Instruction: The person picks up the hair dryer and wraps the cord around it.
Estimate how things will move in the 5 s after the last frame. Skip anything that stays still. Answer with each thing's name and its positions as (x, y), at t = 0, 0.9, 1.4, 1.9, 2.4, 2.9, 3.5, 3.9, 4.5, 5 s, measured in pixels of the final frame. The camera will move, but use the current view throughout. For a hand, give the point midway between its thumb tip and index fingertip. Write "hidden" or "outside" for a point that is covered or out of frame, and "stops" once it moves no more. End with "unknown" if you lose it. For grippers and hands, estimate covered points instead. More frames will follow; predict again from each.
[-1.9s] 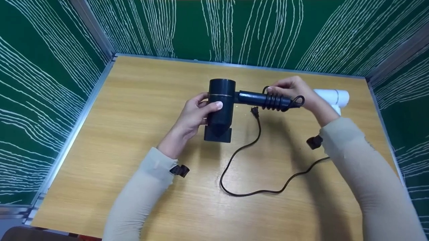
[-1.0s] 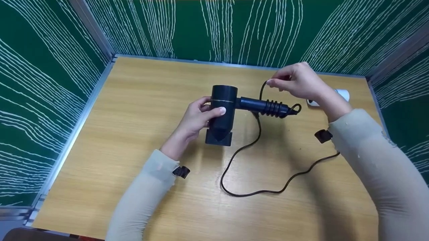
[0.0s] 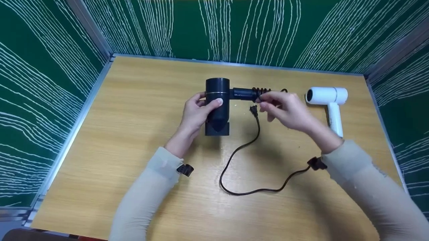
black hair dryer: (222, 98) (224, 97) (225, 100) (228, 109) (228, 115) (225, 112) (227, 110) (229, 109) (231, 107) (236, 91)
left hand: (224, 95) (226, 95) (227, 97) (229, 104) (231, 110) (228, 107) (230, 104) (232, 104) (233, 102) (223, 87)
right hand: (267, 103) (257, 123) (259, 118) unknown

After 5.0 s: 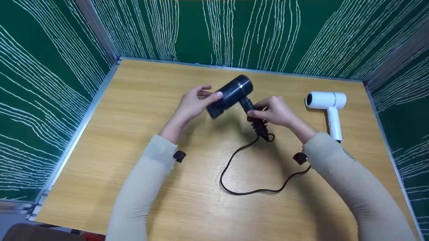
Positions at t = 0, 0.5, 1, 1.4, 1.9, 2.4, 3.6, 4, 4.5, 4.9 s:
black hair dryer: (237, 93) (232, 84) (222, 87) (219, 88) (213, 89) stops
left hand: (225, 89) (203, 103) (197, 115) (197, 117) (198, 119) (196, 121) (210, 118) (214, 118) (217, 121) (220, 121)
right hand: (257, 113) (246, 102) (236, 104) (231, 104) (224, 105) (225, 104) (326, 113) (342, 122) (342, 126) (345, 125)

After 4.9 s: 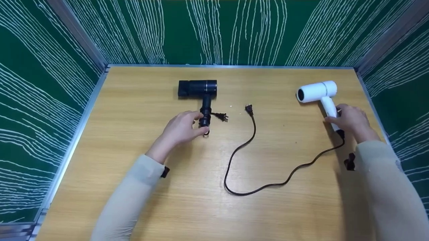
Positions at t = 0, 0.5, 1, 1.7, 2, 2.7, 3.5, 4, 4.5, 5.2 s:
white hair dryer: (320, 93) (301, 85) (276, 92) (256, 102) (250, 106) (242, 106) (232, 103) (224, 96) (219, 90) (217, 93)
left hand: (215, 121) (227, 113) (240, 110) (242, 89) (240, 90) (244, 99) (237, 101) (228, 93) (223, 88) (221, 90)
right hand: (340, 114) (329, 102) (310, 101) (292, 104) (286, 105) (277, 103) (280, 97) (291, 104) (296, 117) (301, 114)

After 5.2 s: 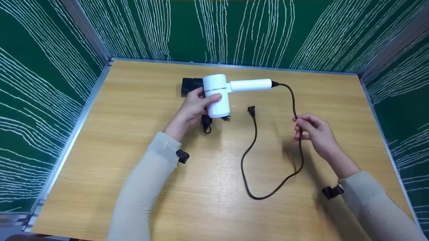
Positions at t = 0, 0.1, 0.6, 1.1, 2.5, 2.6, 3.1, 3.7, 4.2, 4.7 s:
white hair dryer: (221, 92) (221, 92) (224, 99) (228, 97) (231, 110) (231, 108) (227, 98) (226, 94) stops
left hand: (226, 90) (225, 90) (229, 97) (232, 95) (236, 106) (236, 105) (233, 96) stops
right hand: (304, 118) (305, 116) (305, 91) (287, 91) (292, 108) (292, 104) (286, 98) (281, 103) (279, 109) (282, 113)

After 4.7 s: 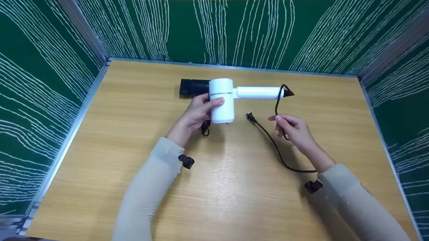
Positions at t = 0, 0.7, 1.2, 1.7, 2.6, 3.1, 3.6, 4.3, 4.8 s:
white hair dryer: (226, 97) (228, 109) (226, 111) (217, 104) (215, 96) (216, 95) (221, 94) (223, 100) (222, 107)
left hand: (231, 96) (232, 106) (231, 107) (224, 101) (221, 94) (221, 94) (225, 93) (227, 99) (227, 106)
right hand: (281, 117) (290, 117) (286, 104) (280, 101) (271, 112) (268, 118) (268, 120) (273, 113) (281, 103)

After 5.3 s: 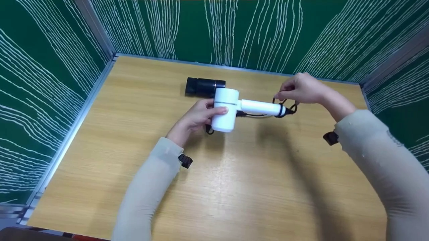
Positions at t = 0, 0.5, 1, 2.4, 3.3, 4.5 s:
white hair dryer: (229, 107) (228, 106) (227, 101) (227, 94) (230, 98) (228, 104)
left hand: (235, 105) (234, 103) (232, 99) (231, 93) (234, 97) (234, 102)
right hand: (285, 97) (285, 94) (288, 97) (269, 131) (274, 119) (286, 94)

